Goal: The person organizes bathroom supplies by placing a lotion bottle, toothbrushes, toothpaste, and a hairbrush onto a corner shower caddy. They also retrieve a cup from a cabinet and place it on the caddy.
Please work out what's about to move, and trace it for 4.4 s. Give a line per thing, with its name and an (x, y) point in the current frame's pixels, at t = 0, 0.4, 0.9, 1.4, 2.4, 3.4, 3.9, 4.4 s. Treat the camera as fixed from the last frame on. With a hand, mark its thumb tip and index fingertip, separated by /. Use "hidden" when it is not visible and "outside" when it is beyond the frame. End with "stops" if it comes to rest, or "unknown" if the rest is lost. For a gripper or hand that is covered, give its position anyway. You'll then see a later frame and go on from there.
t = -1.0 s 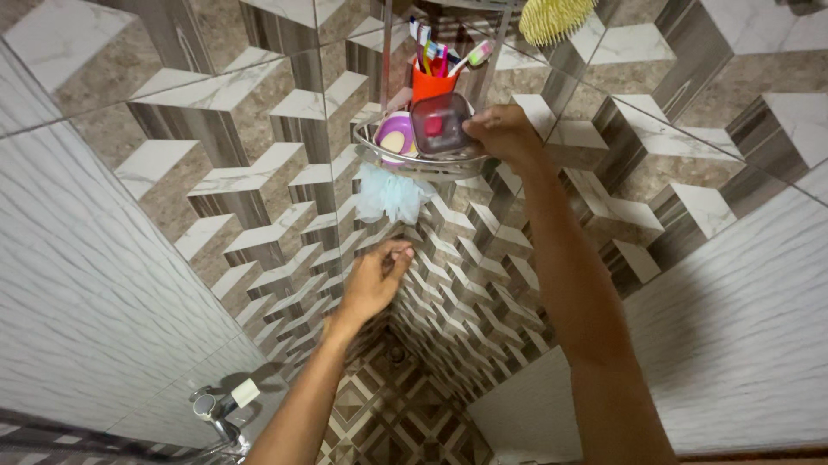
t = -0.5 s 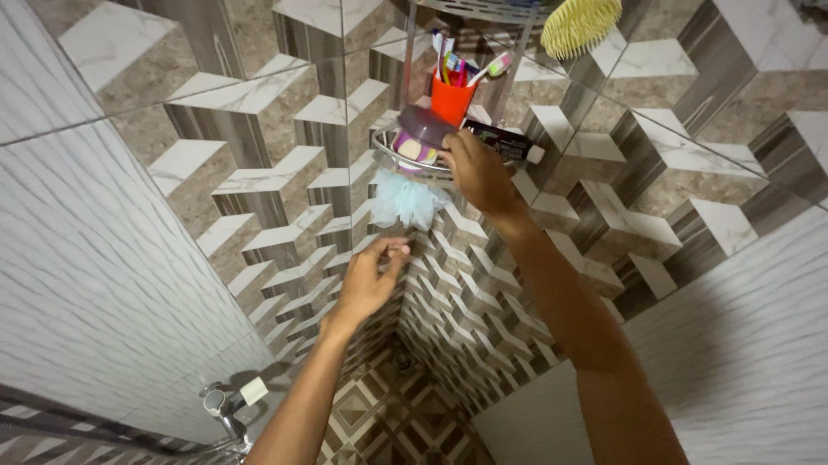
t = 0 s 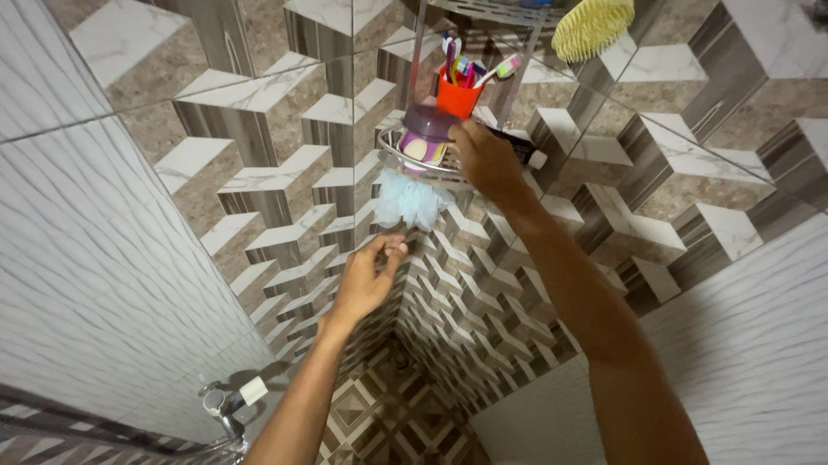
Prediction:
translucent dark plastic container: (431, 123) (429, 130) (424, 137) (429, 115) (433, 121) (429, 108) (447, 153) (495, 254)
left hand: (404, 248)/(401, 237) (397, 242)/(396, 231) (385, 247)/(384, 236) (394, 236)/(382, 219) (439, 151)/(424, 121) (441, 134)/(424, 83) (454, 165)/(430, 106) (477, 219)/(511, 241)
right hand: (450, 150)/(454, 139) (453, 146)/(453, 137) (452, 148)/(457, 144) (453, 149)/(455, 140) (460, 150)/(454, 137) (462, 94)/(450, 93) (475, 153)/(474, 133) (525, 219)/(504, 234)

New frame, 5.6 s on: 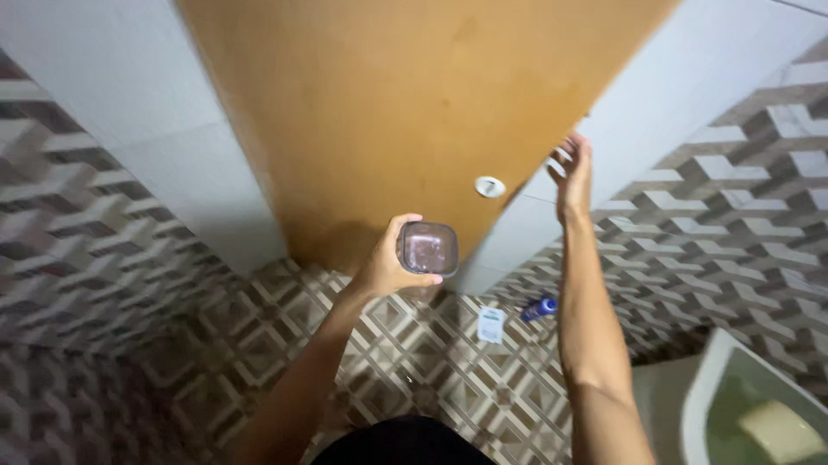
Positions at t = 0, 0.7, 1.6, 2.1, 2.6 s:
translucent dark plastic container: (428, 248) (508, 312) (280, 278) (325, 124) outside
orange-brown wooden door: (408, 116) (392, 200) (143, 271) (148, 177) hidden
left hand: (437, 281)/(419, 218) (526, 338)/(485, 280) (304, 272)/(244, 284) (345, 132)/(300, 116) (416, 0)/outside
right hand: (588, 142)/(566, 134) (439, 265)/(420, 263) (196, 438)/(177, 434) (335, 61)/(332, 65) (449, 5)/(453, 13)

